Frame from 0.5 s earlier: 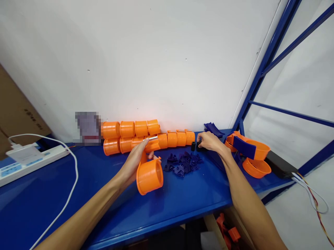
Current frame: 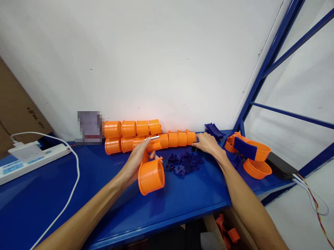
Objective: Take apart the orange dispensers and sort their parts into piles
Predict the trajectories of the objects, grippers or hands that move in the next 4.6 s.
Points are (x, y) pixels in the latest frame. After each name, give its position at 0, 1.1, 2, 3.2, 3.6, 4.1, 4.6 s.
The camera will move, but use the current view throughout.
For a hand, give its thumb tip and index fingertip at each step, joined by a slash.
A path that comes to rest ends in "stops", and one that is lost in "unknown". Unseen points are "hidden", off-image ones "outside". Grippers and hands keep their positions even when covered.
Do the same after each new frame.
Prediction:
orange tape dispenser body: (151, 173) (152, 187) (132, 153) (133, 156) (134, 156) (136, 155) (138, 154)
thin metal blade: (154, 138) (165, 149) (158, 166) (156, 167) stops
left hand: (154, 137)/(153, 146) (168, 150)/(166, 156) (128, 125)/(126, 134) (132, 126)/(129, 135) (133, 127)/(129, 136) (132, 127)/(130, 137) (118, 123)/(135, 138)
right hand: (193, 144)/(197, 143) (169, 150)/(173, 153) (160, 163)/(163, 166) (157, 171)/(158, 167) (156, 172)/(157, 169) (154, 164)/(154, 163) (145, 170)/(150, 169)

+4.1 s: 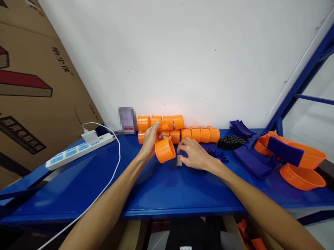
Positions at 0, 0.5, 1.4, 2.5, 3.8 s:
orange tape dispenser body: (165, 147) (167, 146) (194, 118) (190, 121) (190, 121)
orange tape dispenser body: (308, 155) (308, 155) (308, 155) (305, 156) (177, 153)
curved blue cover: (285, 151) (285, 151) (285, 151) (286, 154) (179, 137)
left hand: (161, 121)/(160, 131) (152, 118)/(164, 132) (146, 118)/(156, 126) (152, 120)/(160, 128) unknown
right hand: (179, 157)/(179, 156) (172, 161)/(176, 161) (197, 115)/(200, 120) (290, 146)/(299, 149) (186, 147)/(181, 152)

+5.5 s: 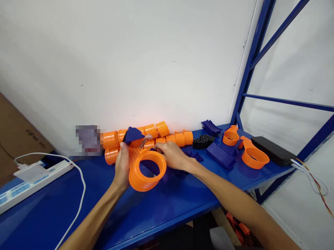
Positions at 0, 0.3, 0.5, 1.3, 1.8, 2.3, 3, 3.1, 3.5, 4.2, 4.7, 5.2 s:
orange tape dispenser body: (147, 167) (139, 157) (143, 160) (152, 171) (162, 171) (158, 178) (139, 168) (141, 167) (147, 175) (142, 163) (138, 160) (140, 162)
curved blue cover: (155, 151) (200, 146) (222, 147) (213, 154) (213, 154) (213, 154) hidden hidden hidden hidden hidden hidden
small black roller: hidden hidden hidden hidden (148, 145) (152, 148) (134, 139) (134, 139) (146, 144) (161, 139) (196, 129) (198, 136)
thin metal blade: hidden hidden hidden hidden (149, 142) (148, 146) (133, 135) (134, 135) (145, 141) (133, 138) (126, 137) (130, 137)
small blue side clip: (133, 135) (128, 131) (132, 132) (149, 139) (156, 143) (157, 146) (178, 134) (176, 141) hidden hidden hidden hidden
left hand: (126, 140)/(145, 138) (122, 136)/(138, 140) (126, 138)/(140, 139) (144, 142)/(154, 147) (151, 146)/(155, 149) (153, 144)/(151, 151) (129, 136)/(129, 144) (132, 137)/(133, 147) (144, 142)/(144, 150) (133, 137)/(139, 137) (125, 137)/(129, 138) (130, 138)/(132, 139)
right hand: (154, 152)/(156, 155) (200, 135)/(200, 139) (225, 137)/(224, 141) (176, 134)/(176, 137) (156, 148)/(160, 144) (160, 148)/(162, 147) (179, 131)/(182, 136) (175, 143)/(180, 145) (176, 150)/(174, 150) (165, 142)/(165, 141) (197, 126)/(198, 126) (199, 134)/(196, 133)

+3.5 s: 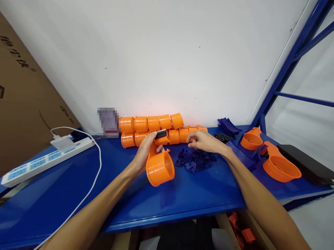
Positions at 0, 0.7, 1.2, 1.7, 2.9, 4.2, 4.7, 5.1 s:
orange tape dispenser body: (160, 165) (156, 152) (152, 149) (153, 151) (159, 157) (142, 154) (148, 146) (149, 146)
small black roller: (161, 134) (177, 131) (214, 127) (213, 134) hidden hidden hidden hidden
thin metal blade: (161, 131) (150, 126) (143, 124) (147, 125) (154, 126) (176, 146) (167, 161) (165, 163)
left hand: (160, 131)/(159, 139) (149, 125)/(154, 126) (142, 124)/(145, 125) (146, 126)/(148, 127) (152, 126)/(158, 128) (150, 127)/(145, 133) (140, 121)/(137, 129) (141, 120)/(138, 128)
right hand: (190, 145)/(187, 145) (180, 135)/(180, 134) (215, 123)/(216, 123) (215, 132)/(212, 130) (216, 130)/(210, 130) (177, 151)/(184, 150) (169, 161)/(173, 164) (164, 159)/(167, 162)

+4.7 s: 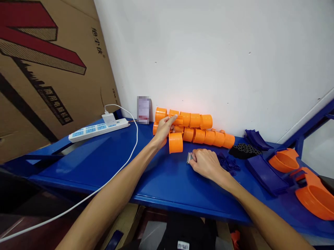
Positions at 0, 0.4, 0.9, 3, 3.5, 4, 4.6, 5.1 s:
orange tape dispenser body: (176, 140) (176, 139) (176, 139) (216, 125) stops
orange tape dispenser body: (316, 198) (316, 198) (316, 198) (316, 198) (316, 198) outside outside (207, 138)
curved blue cover: hidden hidden hidden hidden hidden hidden outside (188, 135)
left hand: (179, 115)/(173, 121) (180, 115)/(174, 121) (178, 113)/(174, 121) (160, 113)/(158, 109) (165, 115)/(162, 111) (169, 115)/(166, 108) (188, 125)/(186, 115) (189, 120)/(203, 124)
right hand: (193, 158)/(196, 162) (189, 155)/(192, 159) (188, 159)/(190, 157) unknown

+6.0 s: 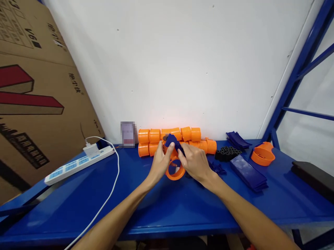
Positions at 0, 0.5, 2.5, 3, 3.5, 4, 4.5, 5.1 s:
orange tape dispenser body: (175, 165) (168, 171) hidden hidden (173, 171) (174, 174) (175, 174) (164, 164)
curved blue cover: (178, 147) (178, 153) (247, 170) (273, 173) (276, 169) (281, 176) stops
stack of curved blue covers: (249, 173) (249, 173) (248, 173) (273, 176) (277, 172) (282, 179) stops
small blue side clip: (171, 140) (172, 146) hidden hidden (168, 141) (174, 146) (177, 145) (205, 130)
right hand: (177, 150)/(178, 151) (178, 153)/(177, 152) (248, 183)/(253, 175) (276, 189)/(282, 182) (268, 172)/(272, 171) (181, 155)/(178, 143) (177, 149)/(180, 148) (202, 135)/(201, 140)

